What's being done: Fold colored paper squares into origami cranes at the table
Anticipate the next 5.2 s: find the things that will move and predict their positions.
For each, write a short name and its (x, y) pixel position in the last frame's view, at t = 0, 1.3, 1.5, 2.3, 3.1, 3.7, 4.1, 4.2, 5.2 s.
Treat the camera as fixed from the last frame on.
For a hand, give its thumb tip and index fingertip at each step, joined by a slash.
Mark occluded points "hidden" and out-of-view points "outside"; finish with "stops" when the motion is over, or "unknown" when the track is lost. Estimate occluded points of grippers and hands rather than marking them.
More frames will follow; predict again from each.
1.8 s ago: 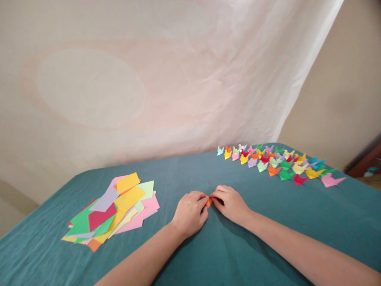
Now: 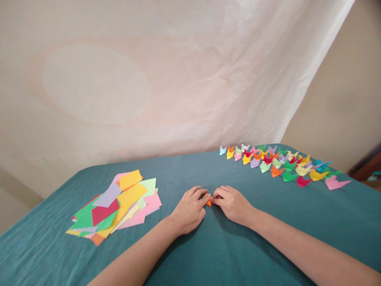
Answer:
right hand: (215, 201)/(212, 204) (214, 204)/(212, 206) (214, 205)/(212, 207) (215, 202)/(210, 204) (215, 201)/(214, 203) (214, 212)/(213, 215) (221, 200)/(210, 199) (219, 203)/(207, 200) (212, 205)/(206, 202)

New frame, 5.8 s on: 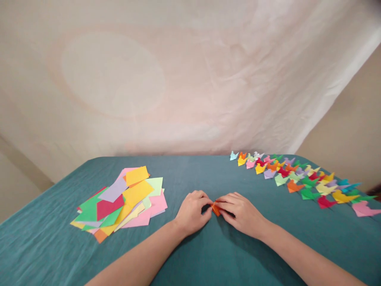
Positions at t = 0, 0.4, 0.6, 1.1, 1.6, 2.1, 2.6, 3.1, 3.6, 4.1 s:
left hand: (210, 208)/(216, 206) (211, 208)/(216, 206) (211, 207)/(214, 205) (211, 204)/(212, 206) (212, 204)/(214, 206) (211, 204)/(214, 205) (209, 207)/(217, 204) (212, 205)/(216, 205) (214, 205)/(217, 204) (216, 204)/(217, 203)

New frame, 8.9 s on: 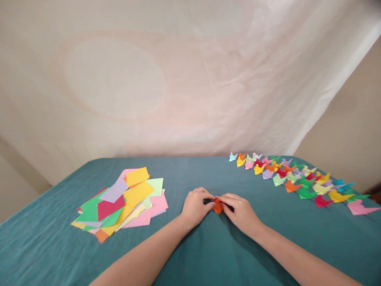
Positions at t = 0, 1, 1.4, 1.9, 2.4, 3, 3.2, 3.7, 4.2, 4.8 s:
left hand: (215, 203)/(218, 200) (213, 206)/(218, 202) (215, 203)/(218, 203) (214, 202)/(215, 204) (214, 203)/(215, 204) stops

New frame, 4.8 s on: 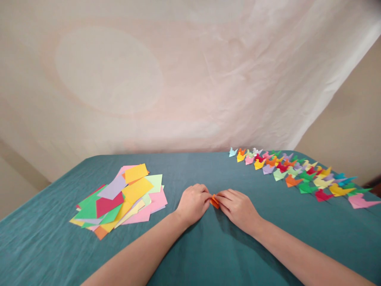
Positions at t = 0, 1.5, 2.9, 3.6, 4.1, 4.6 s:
left hand: (209, 200)/(211, 201) (211, 202)/(215, 199) (205, 202)/(214, 201) (207, 200)/(217, 191) (214, 207)/(218, 205) (214, 211)/(221, 207)
right hand: (219, 203)/(214, 200) (225, 205)/(215, 202) (238, 220)/(214, 210) (241, 223)/(215, 211) (246, 222)/(218, 215) (248, 217)/(221, 219)

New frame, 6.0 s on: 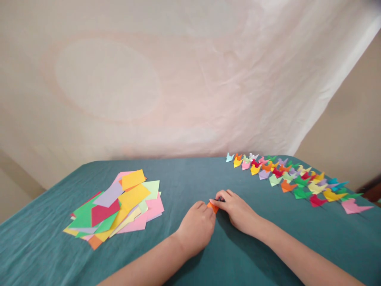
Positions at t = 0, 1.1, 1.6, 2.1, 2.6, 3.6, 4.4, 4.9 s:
folded orange origami paper: (213, 207) (212, 206) (214, 204) (212, 198) (214, 207) stops
left hand: (213, 223)/(215, 218) (202, 211)/(210, 209) (212, 209)/(215, 201) (206, 199)/(208, 201) (209, 208)/(213, 210) (214, 215)/(217, 208) stops
right hand: (223, 207)/(209, 204) (213, 209)/(218, 207) (215, 208)/(215, 208) (216, 201)/(215, 204) (218, 208)/(220, 214) (226, 212)/(220, 210) (226, 212)/(220, 212) (223, 215)/(216, 213)

